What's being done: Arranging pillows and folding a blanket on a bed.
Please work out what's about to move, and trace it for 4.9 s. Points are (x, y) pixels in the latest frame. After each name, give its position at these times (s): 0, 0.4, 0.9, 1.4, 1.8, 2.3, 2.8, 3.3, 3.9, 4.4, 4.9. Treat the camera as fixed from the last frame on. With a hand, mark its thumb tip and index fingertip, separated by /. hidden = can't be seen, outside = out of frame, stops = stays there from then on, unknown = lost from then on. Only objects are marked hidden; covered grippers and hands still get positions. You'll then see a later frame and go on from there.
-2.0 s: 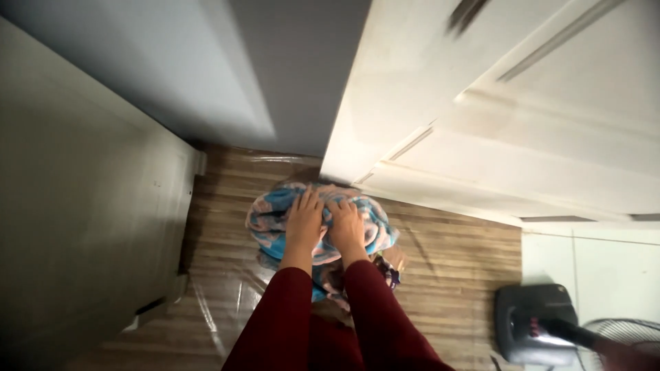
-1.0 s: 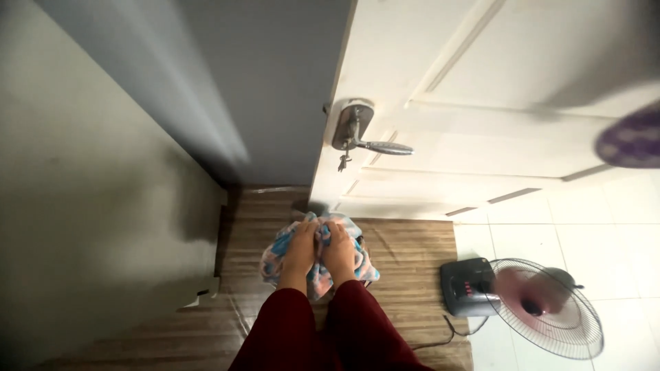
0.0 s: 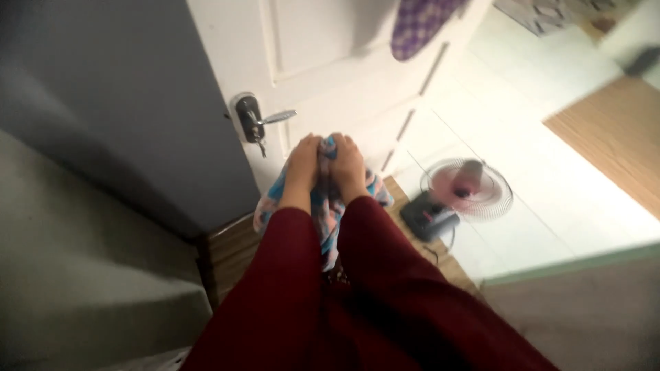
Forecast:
blue and peach patterned blanket: (326, 203) (364, 218) (438, 296) outside outside outside outside outside outside outside outside
left hand: (316, 149)/(320, 140) (376, 173)/(384, 157) (481, 242)/(509, 230) outside outside outside outside outside unknown
right hand: (327, 150)/(331, 138) (389, 181)/(395, 161) (506, 263)/(525, 248) outside outside outside outside outside unknown

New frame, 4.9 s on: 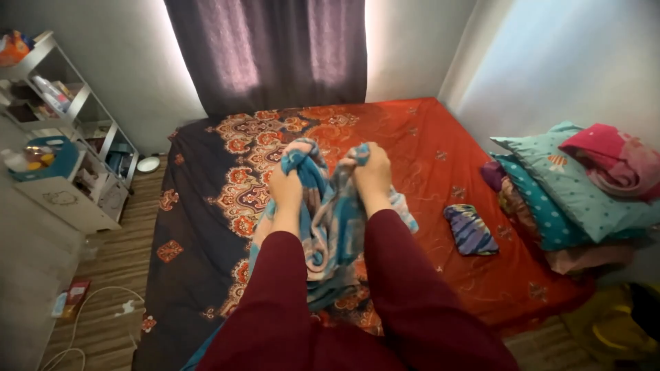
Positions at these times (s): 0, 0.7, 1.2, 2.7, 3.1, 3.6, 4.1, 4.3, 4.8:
blue and peach patterned blanket: (328, 222) (325, 217) (335, 219) (335, 221) (340, 224) (337, 219) (337, 233) (325, 231) (331, 226)
left hand: (292, 165)/(289, 162) (303, 143)/(299, 143) (324, 149)/(319, 152) (323, 150)/(316, 137) (311, 163)/(310, 158) (335, 161)/(321, 143) (305, 159)/(296, 169) (297, 147)/(285, 156) (335, 169)/(333, 152)
right hand: (363, 158)/(365, 147) (329, 166)/(329, 150) (355, 149)/(353, 135) (345, 123)/(340, 114) (362, 138)/(366, 124) (353, 128)/(352, 117) (320, 187)/(329, 147) (316, 185)/(325, 142) (331, 116)/(335, 110)

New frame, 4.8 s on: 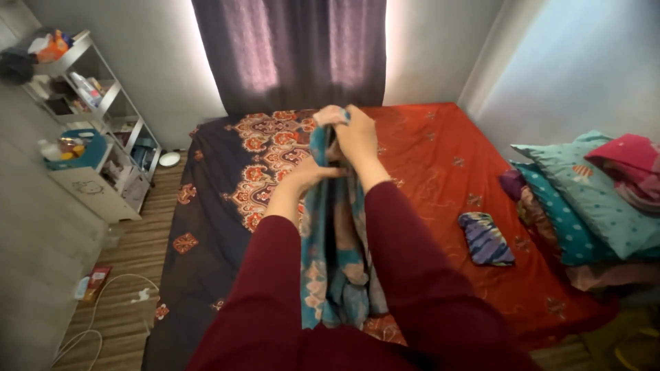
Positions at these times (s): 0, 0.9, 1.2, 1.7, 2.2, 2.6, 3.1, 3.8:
blue and peach patterned blanket: (337, 227) (341, 222) (339, 237) (341, 227) (343, 239) (348, 225) (346, 225) (345, 241)
left hand: (343, 170)/(342, 154) (304, 169)/(299, 153) (313, 160)/(312, 148) (305, 179)/(302, 172) (329, 163)/(326, 146) (310, 165)/(312, 162) (321, 167)/(315, 158) (337, 178)/(326, 156)
right hand: (341, 118)/(346, 113) (355, 105)/(354, 95) (332, 163)/(334, 123) (372, 125)/(374, 114) (348, 144)/(343, 138) (368, 126)/(368, 106) (366, 117)/(366, 112) (354, 155)/(351, 147)

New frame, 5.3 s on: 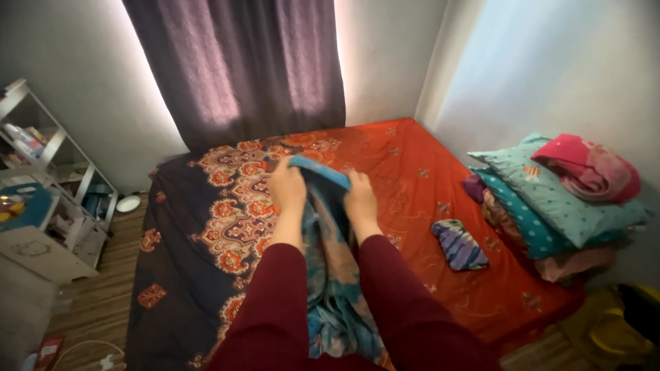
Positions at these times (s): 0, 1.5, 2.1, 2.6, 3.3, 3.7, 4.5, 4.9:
left hand: (291, 165)/(290, 154) (305, 166)/(302, 154) (281, 163)/(283, 154) (300, 165)/(305, 155) (344, 185)/(326, 149) (334, 183)/(326, 150) (318, 175)/(317, 179) (307, 175)/(309, 178)
right hand: (351, 186)/(348, 174) (355, 179)/(351, 173) (342, 194)/(348, 191) (336, 194)/(341, 185) (341, 148)/(340, 152) (331, 159)/(338, 162) (324, 182)/(326, 171) (324, 203)/(320, 179)

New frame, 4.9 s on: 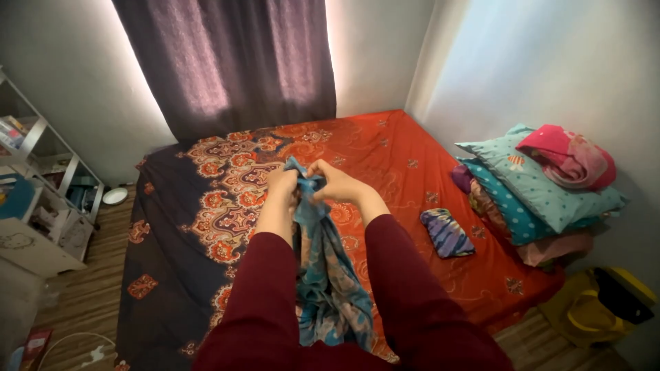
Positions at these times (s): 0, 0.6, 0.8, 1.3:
left hand: (297, 172)/(299, 175) (295, 171)/(295, 176) (293, 170)/(291, 174) (318, 180)/(311, 176)
right hand: (314, 200)/(310, 176) (322, 183)/(316, 185) (311, 197)/(318, 190) (336, 154)/(345, 153)

